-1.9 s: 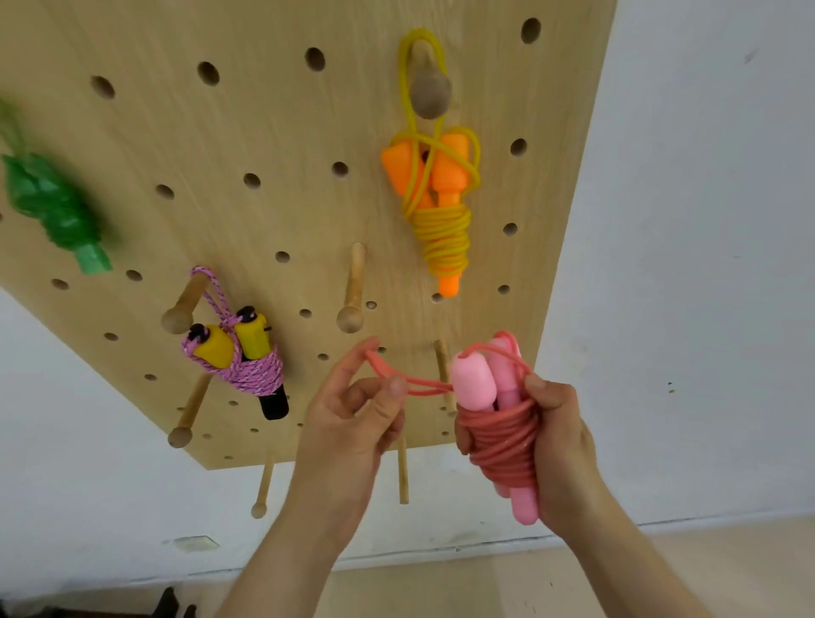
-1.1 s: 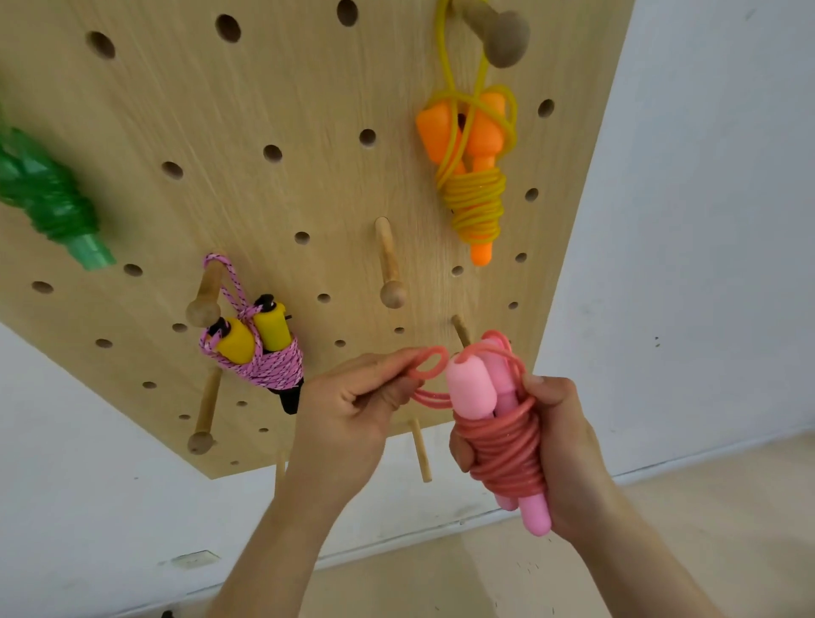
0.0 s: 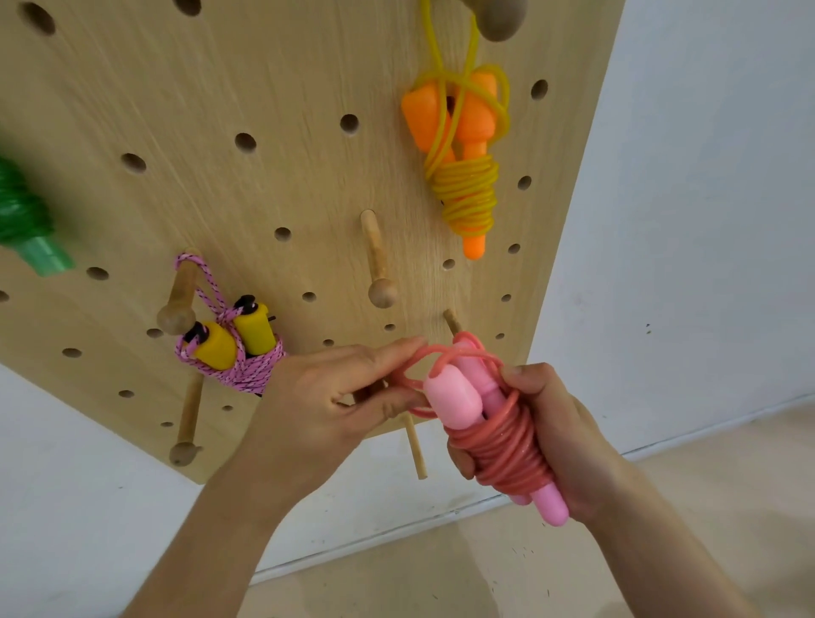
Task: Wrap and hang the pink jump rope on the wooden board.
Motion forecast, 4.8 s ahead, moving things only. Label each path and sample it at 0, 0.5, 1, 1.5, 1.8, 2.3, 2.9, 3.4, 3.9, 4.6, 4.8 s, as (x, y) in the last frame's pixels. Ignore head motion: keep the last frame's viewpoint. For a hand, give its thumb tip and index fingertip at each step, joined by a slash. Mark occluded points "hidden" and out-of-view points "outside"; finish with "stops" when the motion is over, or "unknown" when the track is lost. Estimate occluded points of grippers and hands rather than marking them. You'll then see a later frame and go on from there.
pink jump rope: (494, 433) (476, 446) (466, 436) (464, 457) (470, 450) (483, 438) (485, 440) (471, 497) (505, 516) (493, 420) (483, 402)
left hand: (421, 386)/(420, 330) (413, 357)/(433, 334) (420, 362)/(435, 334) (422, 371)/(432, 363) (439, 355)/(446, 358) (464, 408)/(475, 369) (420, 419)/(345, 430) (475, 407)/(449, 433) (470, 396)/(480, 408) (469, 366)/(473, 364) (468, 346)/(466, 346)
right hand: (494, 366)/(434, 402) (464, 382)/(418, 442) (465, 376)/(410, 419) (465, 386)/(412, 437) (462, 382)/(401, 443) (463, 381)/(464, 406) (470, 397)/(452, 405) (484, 474)/(445, 435) (490, 400)/(465, 444) (498, 380)/(491, 391) (490, 364)/(482, 374)

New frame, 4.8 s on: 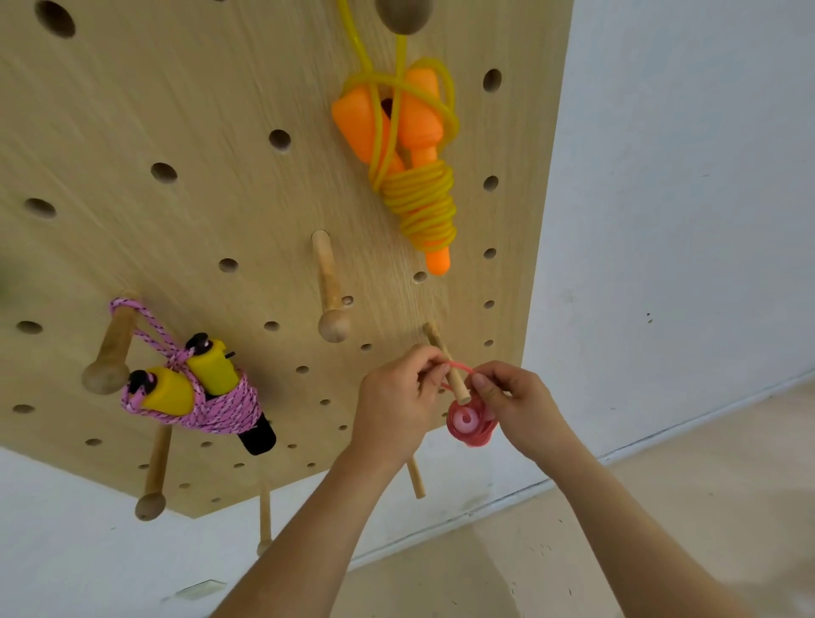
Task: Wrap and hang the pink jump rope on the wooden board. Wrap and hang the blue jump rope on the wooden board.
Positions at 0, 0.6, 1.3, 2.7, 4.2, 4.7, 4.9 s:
pink jump rope: (470, 420) (457, 387) (447, 386) stops
left hand: (447, 363)/(445, 363) (490, 411)/(445, 335) (442, 384)/(454, 374) outside outside unknown
right hand: (475, 377)/(467, 390) (454, 329)/(459, 334) (459, 354)/(438, 363) outside outside outside unknown

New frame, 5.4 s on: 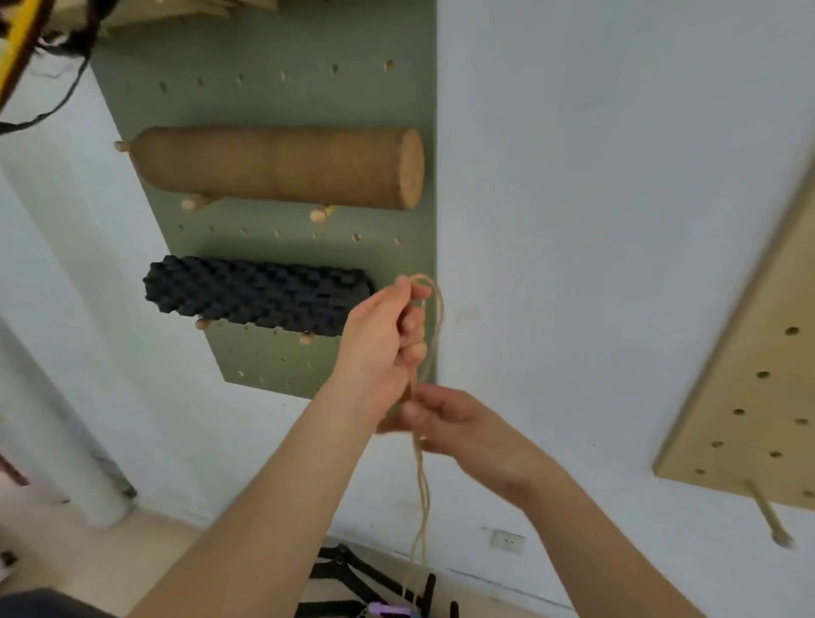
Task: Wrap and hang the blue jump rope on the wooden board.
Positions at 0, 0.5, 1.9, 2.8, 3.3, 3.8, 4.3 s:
blue-handled jump rope: (418, 446) (495, 483) outside outside outside outside outside
left hand: (403, 280)/(425, 299) (473, 339)/(444, 373) outside outside outside outside outside
right hand: (405, 398)/(385, 409) (530, 346)/(517, 372) outside outside outside outside outside

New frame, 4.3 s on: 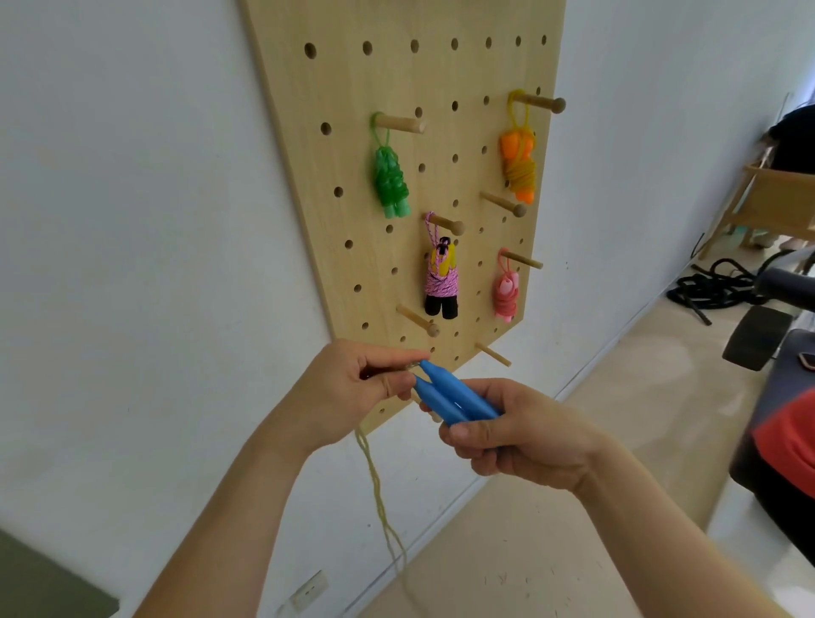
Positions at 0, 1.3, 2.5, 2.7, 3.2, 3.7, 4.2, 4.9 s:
blue-handled jump rope: (455, 399) (443, 401) (437, 374) (432, 386) (452, 395) (441, 405) (448, 375) (452, 366)
left hand: (413, 374)/(432, 351) (448, 395)/(453, 368) (424, 397)/(415, 420) (432, 391)/(428, 394) (455, 384)/(422, 387) (457, 389)/(439, 389) (438, 361)/(446, 375) (442, 392)/(415, 388)
right hand: (443, 438)/(418, 415) (418, 405)/(432, 396) (423, 384)/(441, 360) (422, 398)/(436, 375) (427, 423)/(451, 380) (421, 433)/(449, 380) (448, 366)/(470, 349) (440, 382)/(463, 354)

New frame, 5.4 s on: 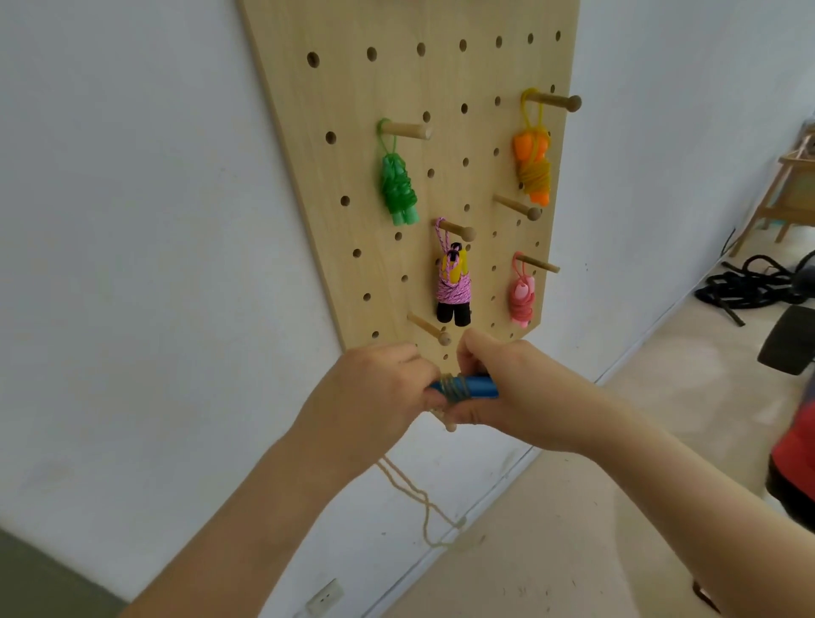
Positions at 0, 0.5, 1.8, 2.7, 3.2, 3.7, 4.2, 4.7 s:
blue-handled jump rope: (458, 387) (455, 399) (452, 435) (442, 369) (450, 372) (448, 397) (446, 410) (427, 351)
left hand: (448, 391)/(422, 397) (455, 375)/(447, 386) (463, 409)/(469, 415) (429, 381)/(442, 385) (438, 419)/(431, 428) (442, 386)/(420, 382) (432, 371)/(431, 366) (427, 372)/(442, 383)
right hand: (438, 414)/(470, 377) (444, 406)/(478, 376) (441, 343)/(478, 396) (463, 354)/(455, 352) (461, 363)/(468, 356) (450, 379)/(449, 372) (453, 384)/(442, 380) (449, 340)/(443, 338)

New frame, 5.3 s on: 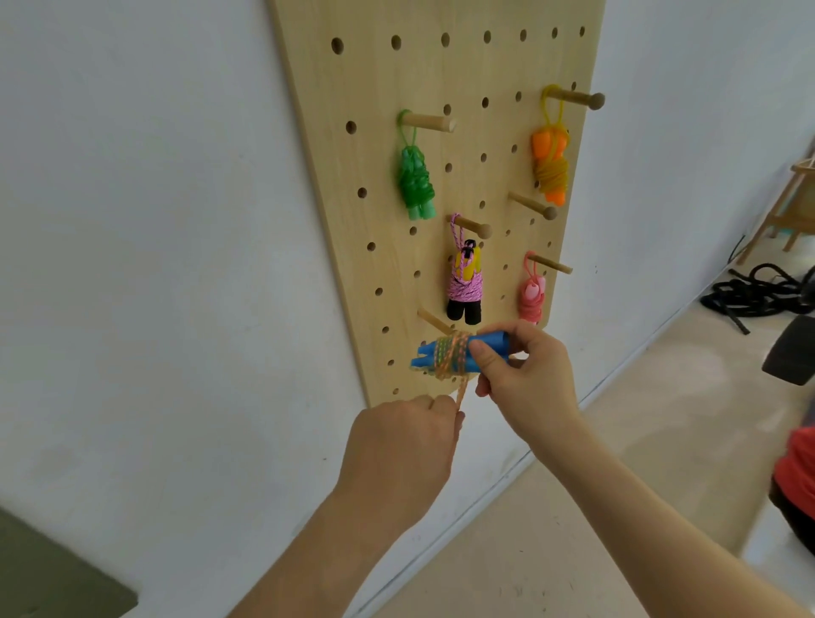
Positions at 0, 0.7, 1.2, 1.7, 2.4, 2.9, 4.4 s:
blue-handled jump rope: (452, 356) (434, 405) (444, 410) (424, 378) (430, 369) (421, 414) (438, 394)
left hand: (446, 433)/(430, 440) (441, 361)/(433, 372) (435, 357)/(443, 375) (429, 380)/(456, 377) (428, 409)/(422, 421) (427, 382)/(429, 374) (444, 361)/(440, 368)
right hand: (473, 341)/(477, 335) (444, 363)/(422, 338) (458, 361)/(433, 352) (447, 357)/(438, 346) (431, 365)/(436, 347) (429, 377)/(411, 366) (456, 362)/(442, 343)

